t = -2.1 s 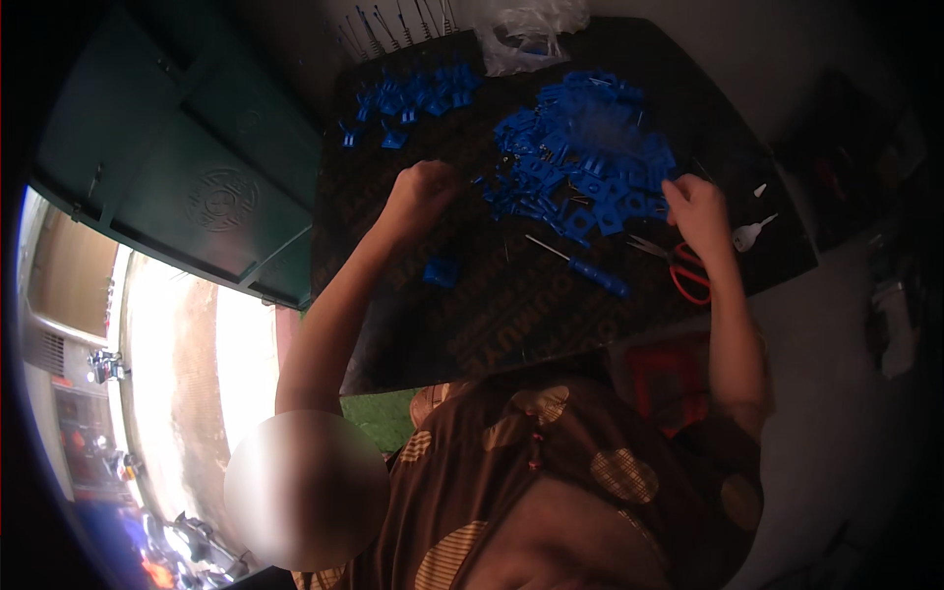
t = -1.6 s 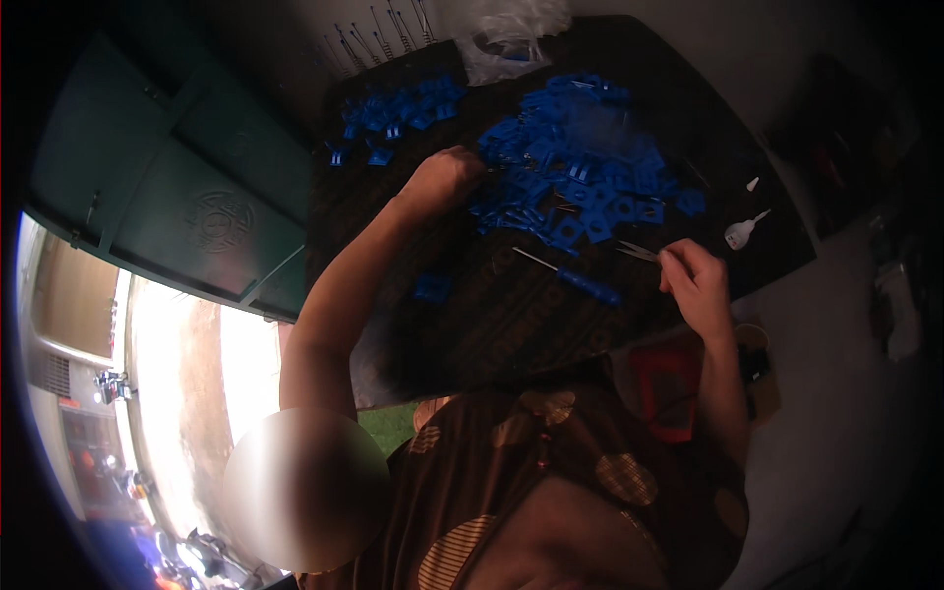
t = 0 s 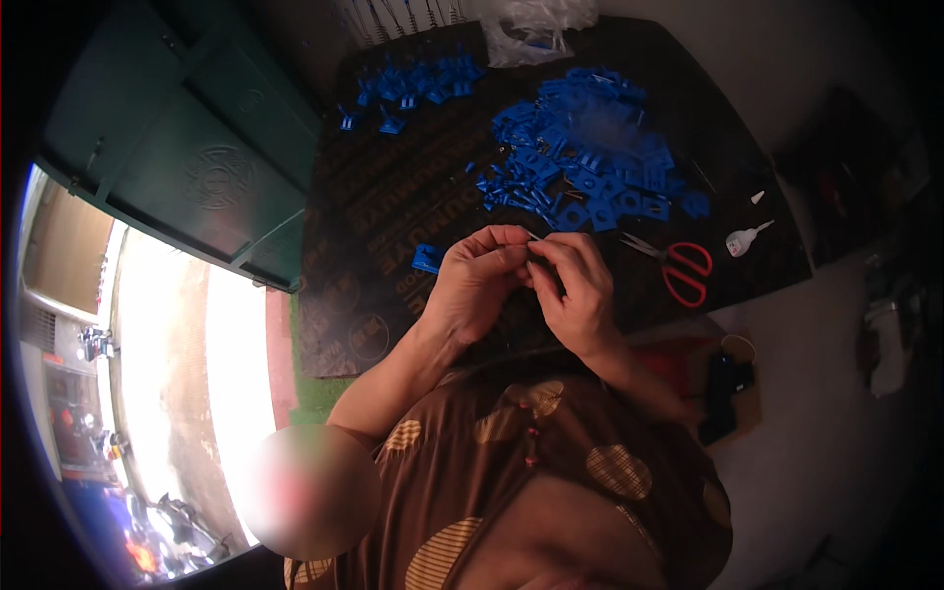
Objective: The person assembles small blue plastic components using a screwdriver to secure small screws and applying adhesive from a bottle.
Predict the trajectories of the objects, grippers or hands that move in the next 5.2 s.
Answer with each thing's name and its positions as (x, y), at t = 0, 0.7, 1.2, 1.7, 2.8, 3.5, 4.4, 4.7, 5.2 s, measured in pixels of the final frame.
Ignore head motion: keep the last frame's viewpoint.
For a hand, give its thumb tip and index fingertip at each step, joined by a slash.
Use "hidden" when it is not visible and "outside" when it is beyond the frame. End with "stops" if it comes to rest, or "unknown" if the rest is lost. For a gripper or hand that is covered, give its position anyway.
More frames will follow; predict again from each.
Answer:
red-handled scissors: (673, 264) (673, 264) (673, 264) (673, 260) (767, 240) stops
white glue bottle: (742, 240) (742, 240) (742, 240) (742, 240) (742, 240) (672, 234) (571, 279) stops
left hand: (517, 247)/(522, 236) (513, 281)/(506, 277) (504, 286)/(498, 286) (495, 283)/(491, 285) (477, 276)/(484, 276) (487, 283)/(499, 283) (476, 285)/(487, 281) (478, 291)/(485, 284) (481, 295)/(486, 289)
right hand: (536, 265)/(540, 244) (527, 294)/(526, 287) (647, 264)/(649, 247) (682, 289)/(681, 263) (764, 264)/(769, 246) (661, 241)/(667, 220) (576, 291)/(571, 272) (591, 283)/(570, 271) (590, 273)/(561, 272)

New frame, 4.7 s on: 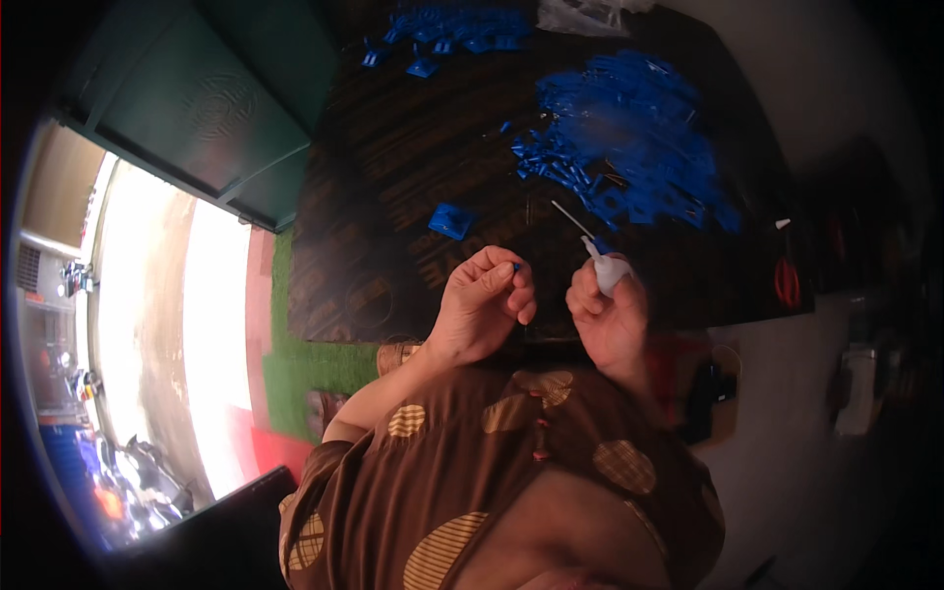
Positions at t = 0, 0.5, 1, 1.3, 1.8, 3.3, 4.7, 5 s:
white glue bottle: (609, 271) (604, 266) (600, 268) (603, 267) (607, 271) (610, 287) (614, 296) (613, 295)
right hand: (627, 280)/(605, 262) (625, 268)/(595, 261) (617, 270)/(593, 261) (616, 270)/(596, 257) (611, 272)/(594, 257) (604, 289)/(599, 267) (601, 303)/(600, 276) (600, 304)/(600, 277)

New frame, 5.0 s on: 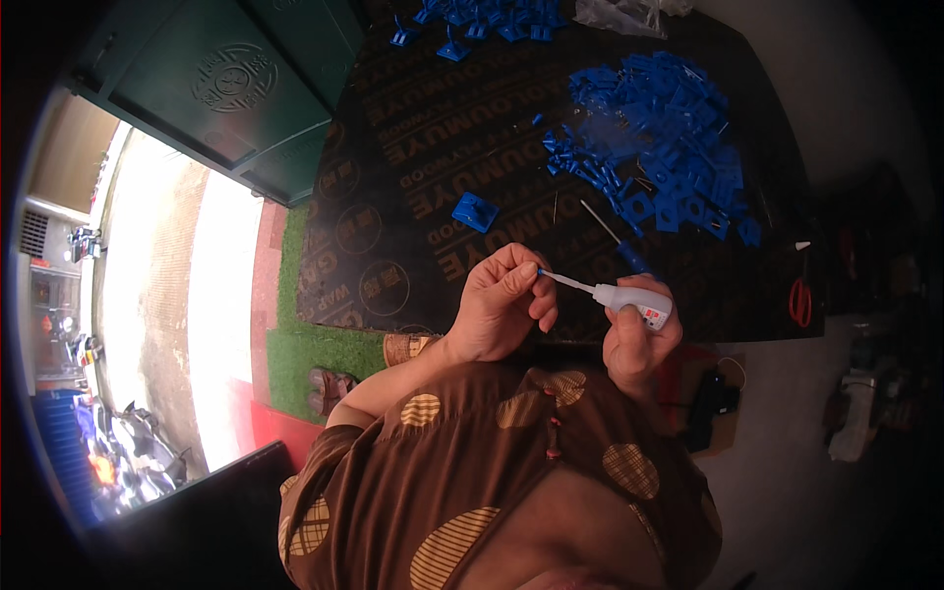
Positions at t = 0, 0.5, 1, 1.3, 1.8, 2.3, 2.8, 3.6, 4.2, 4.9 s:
white glue bottle: (636, 304) (636, 304) (637, 305) (634, 306) (634, 306) (634, 304) (637, 302) (644, 289) (732, 272) (737, 261)
right hand: (620, 311)/(623, 283) (621, 310)/(623, 282) (623, 313)/(624, 284) (620, 314)/(622, 285) (622, 314)/(623, 286) (623, 310)/(623, 282) (626, 307)/(628, 282) (654, 302)/(627, 265) (710, 273)/(716, 258) (719, 266)/(732, 261)

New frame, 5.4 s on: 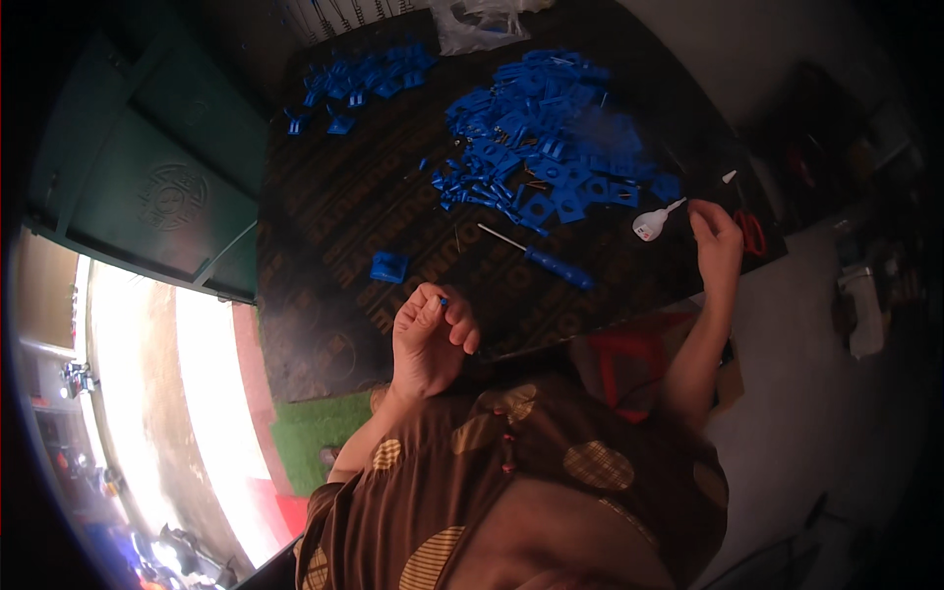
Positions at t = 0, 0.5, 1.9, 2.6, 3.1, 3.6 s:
black coiled wire antenna: hidden hidden (637, 116) (559, 243) (551, 247) (549, 247)
right hand: (694, 213)/(694, 201) (676, 119)/(669, 121) (626, 119)/(608, 136) (547, 244)/(540, 232) (533, 252)/(529, 235) (525, 254)/(526, 241)

